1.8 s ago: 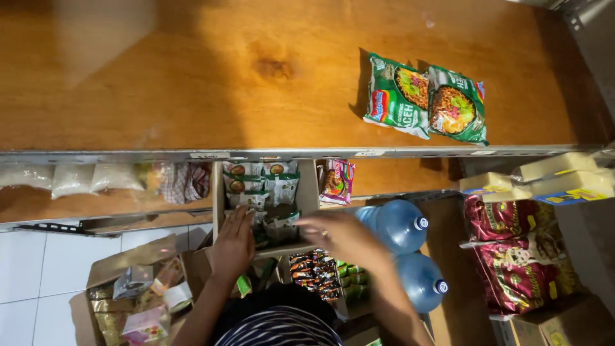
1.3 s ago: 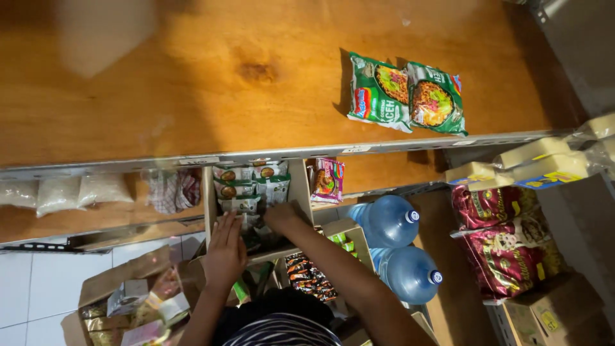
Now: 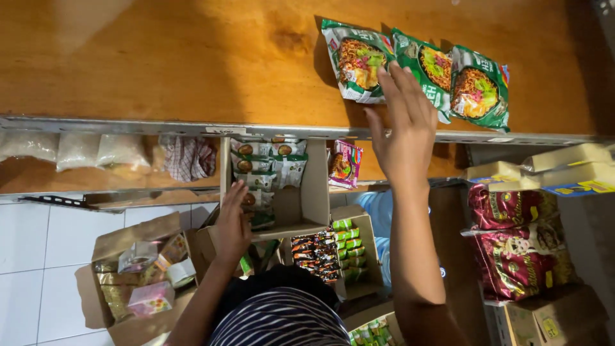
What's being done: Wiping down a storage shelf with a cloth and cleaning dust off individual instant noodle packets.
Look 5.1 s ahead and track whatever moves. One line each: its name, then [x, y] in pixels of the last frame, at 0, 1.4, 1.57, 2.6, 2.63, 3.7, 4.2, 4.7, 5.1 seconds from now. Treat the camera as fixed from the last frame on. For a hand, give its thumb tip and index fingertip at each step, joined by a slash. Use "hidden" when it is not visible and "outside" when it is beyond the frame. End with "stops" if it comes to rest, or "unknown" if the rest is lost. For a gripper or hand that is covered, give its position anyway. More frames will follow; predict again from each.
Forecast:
green noodle packet: hidden [419, 187] [437, 78] [412, 62] stops
pair of green noodle packets: hidden hidden hidden hidden hidden [297, 201] [581, 98] [531, 75] [538, 80]
left hand: [240, 216]/[247, 188] [256, 210]/[257, 191] [256, 211]/[261, 193] [238, 206]/[238, 181] [238, 207]/[238, 181] [239, 209]/[242, 184] [246, 213]/[248, 185] [246, 209]/[239, 184] [238, 199]/[229, 172]
right hand: [370, 113]/[379, 82] [480, 190]/[484, 183] [502, 115]/[509, 109] [275, 203]/[265, 187] [273, 198]/[263, 179] [314, 219]/[313, 173] [547, 136]/outside [509, 116]/[544, 66] [554, 142]/[589, 128]

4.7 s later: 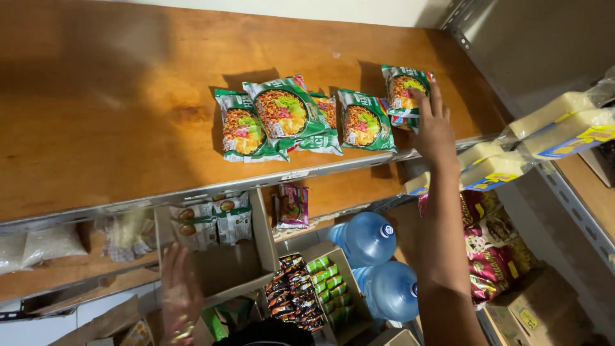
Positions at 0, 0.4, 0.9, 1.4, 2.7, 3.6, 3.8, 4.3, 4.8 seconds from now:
open cardboard box: [217, 246] [231, 241] [221, 244] stops
green noodle packet: hidden hidden hidden [224, 228] [166, 128] stops
green noodle packet: hidden hidden hidden hidden hidden [217, 250] [256, 254] [223, 115] [225, 115]
left hand: [192, 273]/[180, 250] [187, 264]/[171, 239] [201, 273]/[217, 253] [198, 270]/[203, 245] [193, 276]/[185, 241] [190, 276]/[178, 242] [190, 278]/[180, 240] stops
right hand: [405, 131]/[412, 88] [437, 145]/[455, 129] [239, 230]/[230, 206] [245, 227]/[246, 226] [207, 205]/[195, 197] [228, 257]/[226, 237] [281, 251]/[275, 223] [257, 144]/[247, 119] [237, 241]/[227, 233]

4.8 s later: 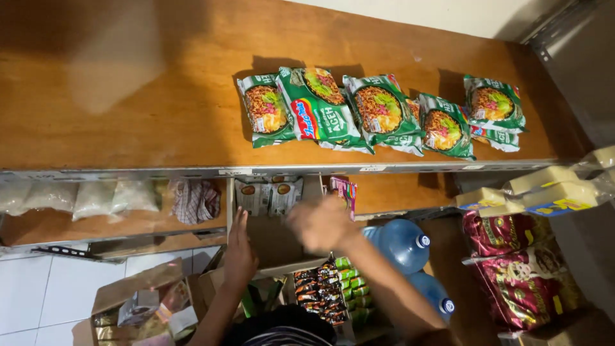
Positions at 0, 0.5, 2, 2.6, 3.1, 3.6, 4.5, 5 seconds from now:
green noodle packet: hidden hidden hidden hidden [277, 222] [463, 105] [442, 110] [442, 110]
left hand: [245, 245]/[245, 212] [247, 246]/[252, 214] [249, 252]/[246, 222] [245, 250]/[251, 222] [244, 247]/[246, 214] [247, 249]/[246, 215] [239, 258]/[251, 228] [237, 269]/[245, 243]
right hand: [300, 221]/[294, 213] [284, 202]/[283, 192] [227, 203]/[220, 195] [262, 204]/[262, 191] [289, 225]/[291, 209] [480, 139]/[503, 122] [297, 219]/[293, 208] [276, 185]/[280, 169]

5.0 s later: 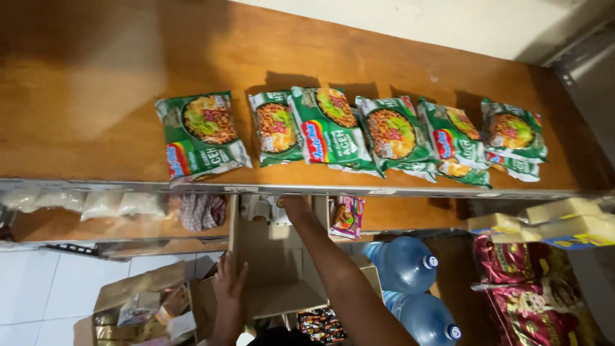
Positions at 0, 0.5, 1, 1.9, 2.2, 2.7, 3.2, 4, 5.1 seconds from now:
pair of green noodle packets: hidden [276, 207] [292, 229] [235, 75] [234, 81] [233, 81] [249, 78] stops
green noodle packet: hidden hidden hidden hidden hidden hidden hidden [277, 233] [391, 125]
left hand: [238, 286]/[247, 260] [255, 269]/[269, 242] [252, 275]/[257, 240] [249, 281]/[249, 242] [248, 277]/[251, 242] [250, 280]/[252, 242] [253, 281]/[250, 240] [245, 281]/[250, 243] [243, 272]/[249, 237]
right hand: [282, 198]/[287, 181] [284, 219]/[293, 194] [308, 252]/[318, 220] [254, 100]/[248, 63] [260, 120]/[245, 71] [258, 100]/[243, 81] [285, 254]/[281, 244] [296, 243]/[297, 229] [410, 178]/[417, 145]

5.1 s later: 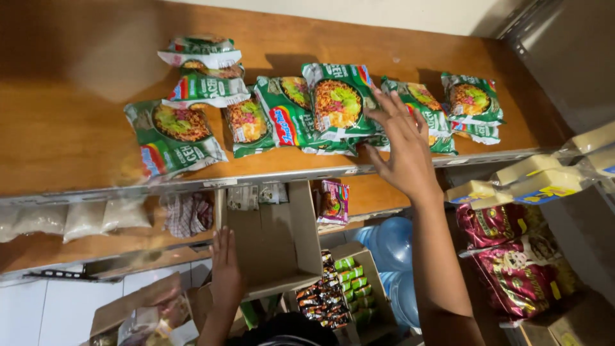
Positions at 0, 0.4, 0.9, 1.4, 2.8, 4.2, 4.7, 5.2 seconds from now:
open cardboard box: [269, 238] [268, 237] [273, 251] [269, 252] [268, 279] hidden [171, 333] [287, 316]
checkered cloth: [188, 214] [188, 214] [188, 214] [188, 214] [188, 214] [162, 243] [259, 271] [354, 300]
pair of green noodle packets: [257, 196] [257, 196] hidden hidden [225, 216] [161, 48] stops
left hand: [230, 265]/[231, 229] [241, 261]/[249, 232] [251, 278]/[254, 248] [247, 273]/[249, 247] [212, 326]/[210, 311] unknown
right hand: [369, 146]/[369, 113] [275, 238]/[266, 222] [234, 186]/[234, 177] [269, 159]/[265, 162] [215, 244]/[192, 186] [156, 253]/[143, 235] [203, 274]/[201, 247] [340, 314]/[344, 289]

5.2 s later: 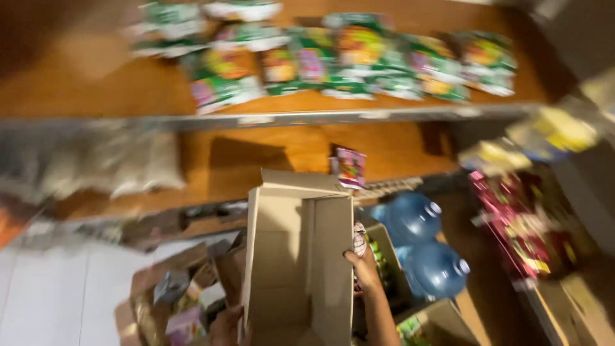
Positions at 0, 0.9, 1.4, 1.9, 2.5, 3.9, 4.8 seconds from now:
open cardboard box: [300, 264] [503, 276] [506, 256] [456, 251] [431, 251] [208, 303] outside
checkered cloth: [359, 245] [404, 218] [430, 203] [340, 322] [372, 290] [275, 334] [181, 302]
right hand: [346, 255]/[348, 236] [433, 208]/[444, 198] [429, 230]/[440, 213] [357, 305]/[343, 294] [369, 295]/[370, 282] [306, 339]/[287, 324] [167, 312]/[134, 292]

